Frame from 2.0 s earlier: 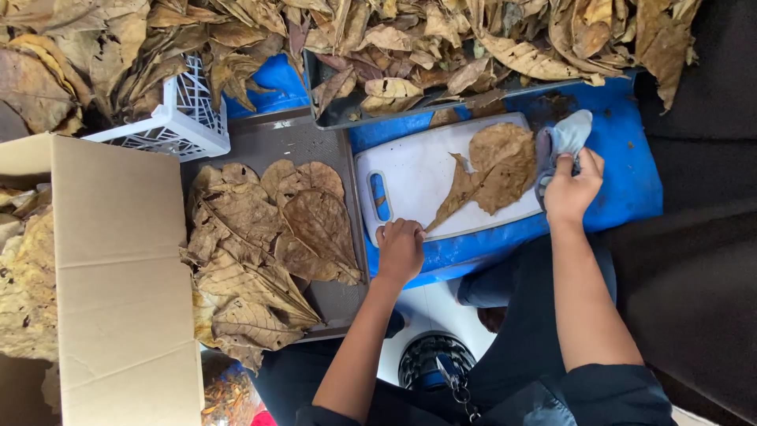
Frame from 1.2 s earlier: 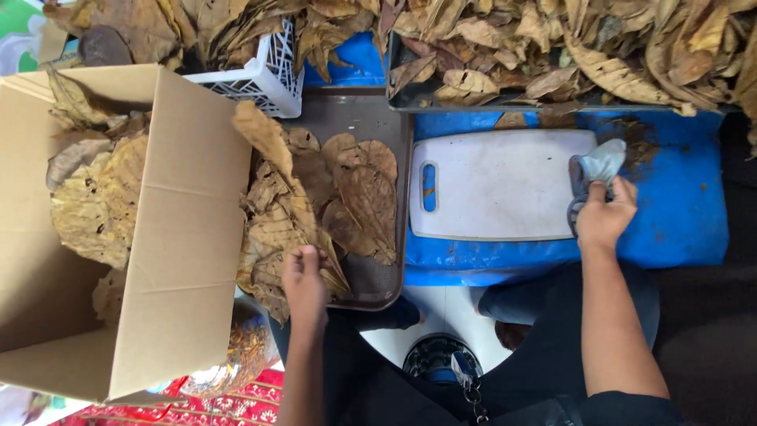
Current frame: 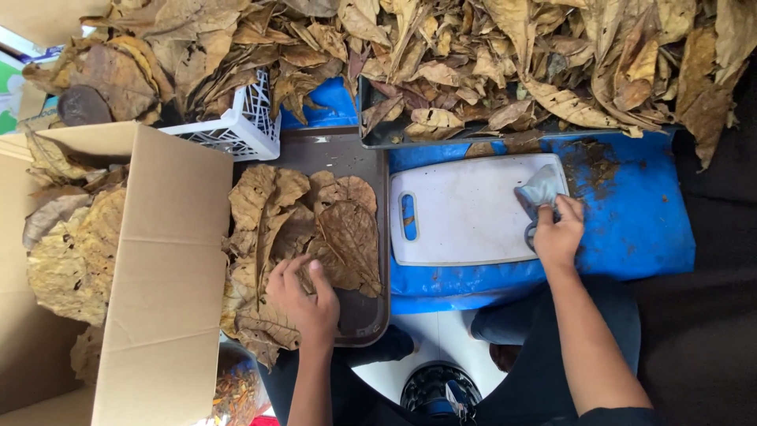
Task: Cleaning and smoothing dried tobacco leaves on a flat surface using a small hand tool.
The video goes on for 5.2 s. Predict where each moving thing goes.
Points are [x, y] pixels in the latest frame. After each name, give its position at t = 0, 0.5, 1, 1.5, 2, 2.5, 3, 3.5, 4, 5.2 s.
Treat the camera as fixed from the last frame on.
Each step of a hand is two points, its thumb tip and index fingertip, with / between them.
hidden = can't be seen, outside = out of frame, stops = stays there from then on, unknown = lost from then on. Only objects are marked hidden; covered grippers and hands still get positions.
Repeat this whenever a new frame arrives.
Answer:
gray-blue wiping cloth: [539, 194] [495, 201] [496, 202] [498, 200] [499, 201] [497, 201] [498, 203] [591, 205] [500, 216] [492, 210]
torn yellow-brown tobacco leaf: [416, 18] [416, 18] [416, 18] [512, 12] [505, 14] outside outside [517, 148] [493, 233] [485, 230]
left hand: [314, 263]/[310, 259] [464, 133]/[460, 130] [550, 44]/[507, 79] [529, 64]/[515, 73] [505, 70]/[506, 81] [466, 14]/[472, 33] [398, 51]/[404, 73] [440, 221]/[437, 241] [444, 263]/[439, 267] [453, 245]/[454, 239]
right hand: [549, 205]/[552, 193] [509, 214]/[509, 200] [507, 215]/[509, 201] [510, 213]/[512, 199] [511, 212]/[512, 199] [510, 214]/[510, 201] [510, 216]/[510, 202] [590, 222]/[593, 213] [513, 234]/[511, 217] [509, 223]/[504, 209]

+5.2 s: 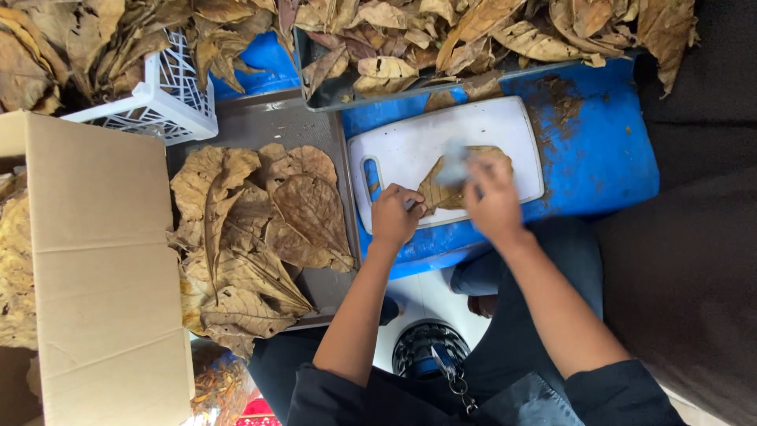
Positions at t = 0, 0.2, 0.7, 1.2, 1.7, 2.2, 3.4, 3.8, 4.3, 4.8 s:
gray-blue wiping cloth: [454, 166] [434, 183] [505, 130] [445, 180] [487, 143] [457, 152] [463, 165] [456, 176] stops
torn yellow-brown tobacco leaf: [450, 187] [472, 164] [462, 173] [471, 159] [460, 173] [447, 177] [461, 164] [469, 157] [461, 160] [461, 160]
oval brown tobacco leaf: [311, 212] [311, 212] [311, 212] [311, 212] [311, 212] [311, 212] [311, 212] [311, 212] [339, 208] [299, 212]
left hand: [420, 208]/[421, 201] [416, 203]/[416, 197] [422, 204]/[421, 199] [422, 203]/[421, 198] [421, 201]/[422, 198] [421, 201]/[421, 199] [430, 196]/[425, 194] [430, 195]/[423, 194] [369, 180]/[365, 177] [285, 193]/[290, 187]
right hand: [473, 177]/[466, 163] [453, 193]/[443, 179] [520, 149]/[516, 132] [458, 185]/[450, 175] [507, 144]/[492, 141] [474, 173]/[462, 149] [483, 174]/[466, 161] [476, 189]/[460, 175] [475, 186]/[460, 174] [471, 182]/[457, 172]

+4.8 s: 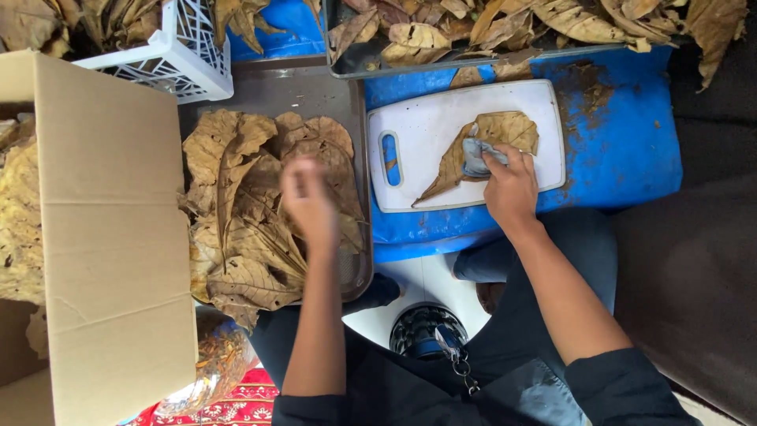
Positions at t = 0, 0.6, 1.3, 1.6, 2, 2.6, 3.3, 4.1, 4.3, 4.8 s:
gray-blue wiping cloth: [478, 157] [467, 168] [460, 188] [447, 188] [484, 157] [499, 137] [510, 126] [495, 136] [520, 124] [461, 159]
torn yellow-brown tobacco leaf: [485, 144] [485, 149] [488, 153] [493, 156] [488, 156] [477, 156] [480, 158] [477, 158] [483, 156] [491, 146]
left hand: [312, 161]/[316, 156] [437, 193]/[435, 191] [433, 193]/[431, 188] [425, 191]/[427, 184] [433, 193]/[429, 188] stops
right hand: [497, 168]/[484, 156] [486, 178]/[472, 168] [477, 195]/[464, 194] [456, 206]/[448, 203] [489, 175]/[486, 166] [504, 149]/[505, 130] [519, 136]/[513, 124] [506, 149]/[499, 137] [528, 138]/[524, 126] [473, 173]/[463, 164]

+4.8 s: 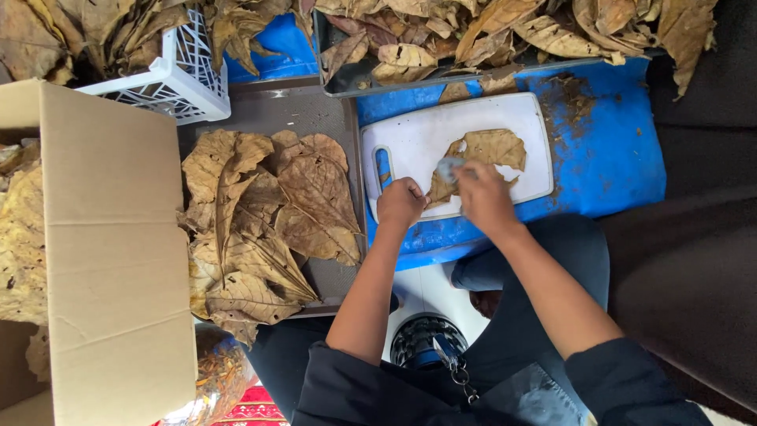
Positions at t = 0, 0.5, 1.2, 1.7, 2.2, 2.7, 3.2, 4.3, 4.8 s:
gray-blue wiping cloth: [450, 169] [541, 124] [564, 125] [550, 127] [425, 175] [445, 164] [427, 175] [461, 147] [487, 123]
torn yellow-brown tobacco leaf: [479, 156] [477, 163] [486, 163] [466, 154] [473, 150] [476, 147] [476, 150] [469, 150] [463, 158]
left hand: [426, 202]/[423, 201] [428, 199]/[424, 200] [433, 203]/[433, 202] [413, 192]/[413, 194] [417, 190]/[414, 192] [413, 194]/[411, 191] [418, 194]/[408, 186] stops
right hand: [462, 182]/[452, 174] [547, 138]/[548, 125] [563, 135]/[574, 122] [544, 139]/[554, 127] [436, 187]/[425, 178] [456, 174]/[447, 165] [444, 187]/[431, 178] [472, 166]/[463, 153] [498, 145]/[492, 138]

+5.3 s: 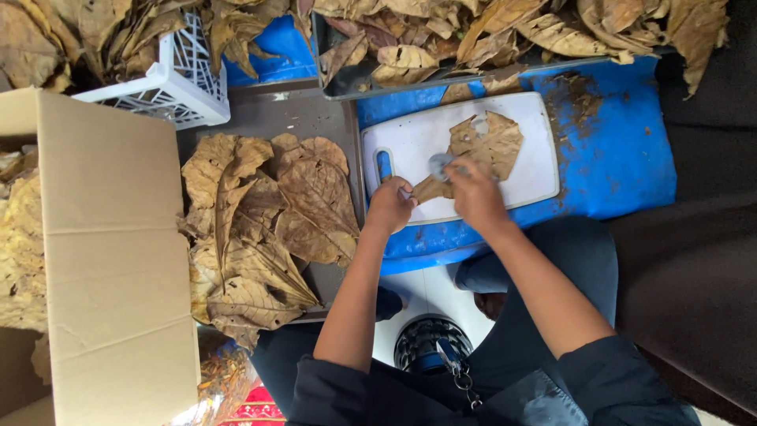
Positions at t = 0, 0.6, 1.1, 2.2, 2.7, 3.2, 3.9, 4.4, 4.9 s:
gray-blue wiping cloth: [441, 167] [422, 186] [468, 146] [441, 169] [486, 127] [469, 148] [435, 178] [490, 118] [447, 167]
left hand: [414, 199]/[410, 192] [411, 200]/[408, 194] [412, 197]/[405, 193] [412, 199]/[408, 197] [414, 198]/[410, 196] [412, 199]/[409, 198] [413, 203]/[410, 202] [413, 205]/[412, 201] [411, 216]/[413, 213]
right hand: [457, 181]/[445, 172] [436, 197]/[426, 192] [474, 162]/[471, 152] [452, 184]/[443, 175] [496, 149]/[491, 139] [479, 164]/[472, 158] [451, 187]/[441, 179] [508, 136]/[496, 126] [467, 180]/[452, 171]

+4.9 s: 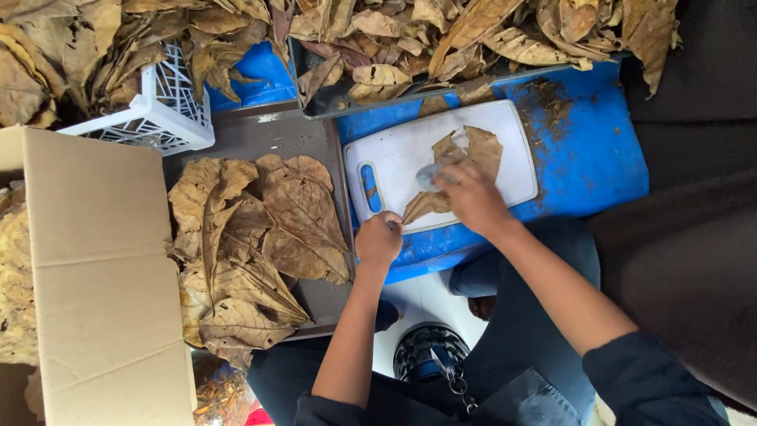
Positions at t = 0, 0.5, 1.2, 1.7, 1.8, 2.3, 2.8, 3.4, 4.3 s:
gray-blue wiping cloth: [431, 178] [474, 123] [510, 153] [491, 162] [489, 161] [488, 159] [487, 159] [487, 157] [479, 153]
torn yellow-brown tobacco leaf: [464, 161] [454, 175] [415, 163] [228, 212] [247, 209] [287, 207] [285, 201] stops
broad pale tobacco leaf: hidden hidden [48, 2] [48, 2] [48, 2] [48, 2] [48, 2] [48, 2] outside
left hand: [399, 227]/[400, 224] [399, 230]/[402, 227] [369, 253]/[375, 257] [258, 306]/[261, 308] [263, 303]/[259, 300] [276, 295]/[261, 284] [220, 193]/[213, 192] [111, 0]/outside [127, 5]/outside
right hand: [450, 189]/[435, 181] [489, 143]/[479, 128] [517, 160]/[517, 143] [498, 168]/[498, 155] [497, 169]/[497, 156] [495, 170]/[496, 155] [494, 169]/[496, 155] [493, 169]/[495, 156] [486, 164]/[488, 151]

